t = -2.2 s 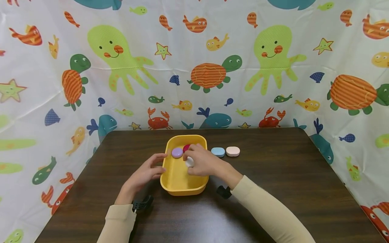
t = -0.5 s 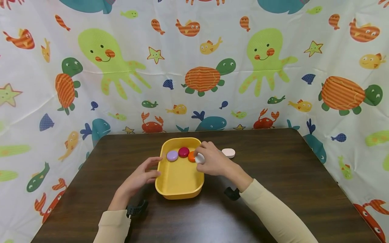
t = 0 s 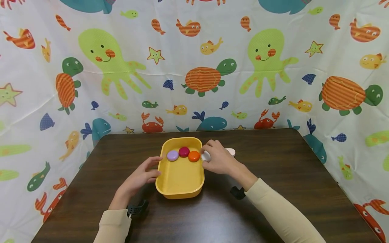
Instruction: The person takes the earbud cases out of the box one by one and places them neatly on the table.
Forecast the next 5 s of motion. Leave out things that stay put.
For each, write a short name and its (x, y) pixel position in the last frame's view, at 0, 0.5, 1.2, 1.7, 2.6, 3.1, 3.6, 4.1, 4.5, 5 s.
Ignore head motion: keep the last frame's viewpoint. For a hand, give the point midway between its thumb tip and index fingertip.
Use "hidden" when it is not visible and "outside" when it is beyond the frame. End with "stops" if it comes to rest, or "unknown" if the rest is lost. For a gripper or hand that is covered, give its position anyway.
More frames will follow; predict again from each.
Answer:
white round earbud case: (206, 157) (211, 153) (221, 151) (229, 150) (240, 153) (242, 153) (242, 155) (242, 156) (243, 156) (247, 160)
left hand: (151, 164) (151, 164) (151, 166) (151, 169) (149, 173) (148, 169) stops
right hand: (190, 158) (196, 155) (206, 153) (213, 151) (223, 153) (226, 154) (227, 156) (227, 157) (226, 157) (225, 154)

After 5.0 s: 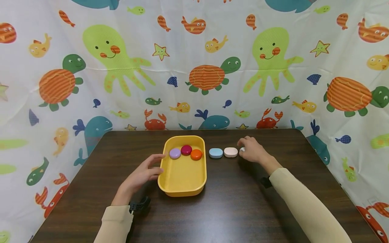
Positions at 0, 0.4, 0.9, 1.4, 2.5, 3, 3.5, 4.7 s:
right hand: (226, 148) (223, 148) (218, 148) (213, 147) (201, 146) (194, 145) (187, 146) (177, 149)

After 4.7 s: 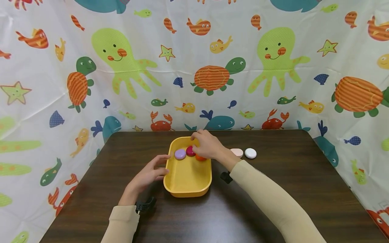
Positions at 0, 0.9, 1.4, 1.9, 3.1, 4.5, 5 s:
crimson round earbud case: (191, 151) (191, 151) (189, 152) (188, 153) (187, 156) (188, 159) (190, 158)
right hand: (181, 144) (177, 149) (175, 152) (175, 154) (175, 159) stops

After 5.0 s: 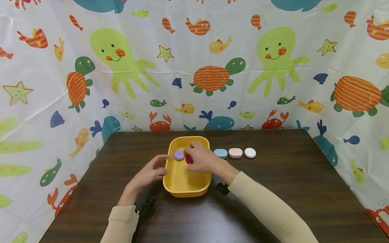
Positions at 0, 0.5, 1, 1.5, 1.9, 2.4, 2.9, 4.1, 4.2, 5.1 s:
crimson round earbud case: (189, 159) (193, 159) (199, 157) (205, 156) (210, 155) (218, 157) (219, 159) (220, 166) stops
right hand: (175, 161) (179, 160) (184, 159) (191, 158) (195, 157) (202, 159) (204, 161) (205, 166) stops

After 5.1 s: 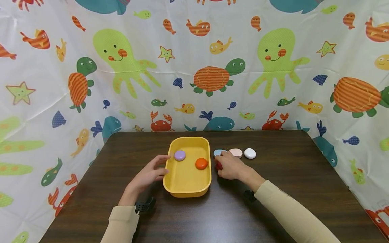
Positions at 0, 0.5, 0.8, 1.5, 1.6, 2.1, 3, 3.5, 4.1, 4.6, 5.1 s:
right hand: (204, 165) (204, 163) (203, 161) (199, 156) (198, 155) (192, 154) (184, 156) (180, 160) (177, 164) stops

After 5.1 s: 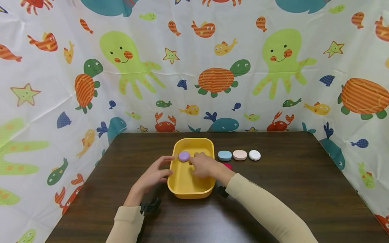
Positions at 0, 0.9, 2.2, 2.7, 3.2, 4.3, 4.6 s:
orange round earbud case: hidden (190, 169) (190, 166) (193, 163) (196, 161) (206, 159) (210, 158)
right hand: (179, 167) (178, 171) (175, 167) (178, 165) (182, 163) (191, 161) (195, 160)

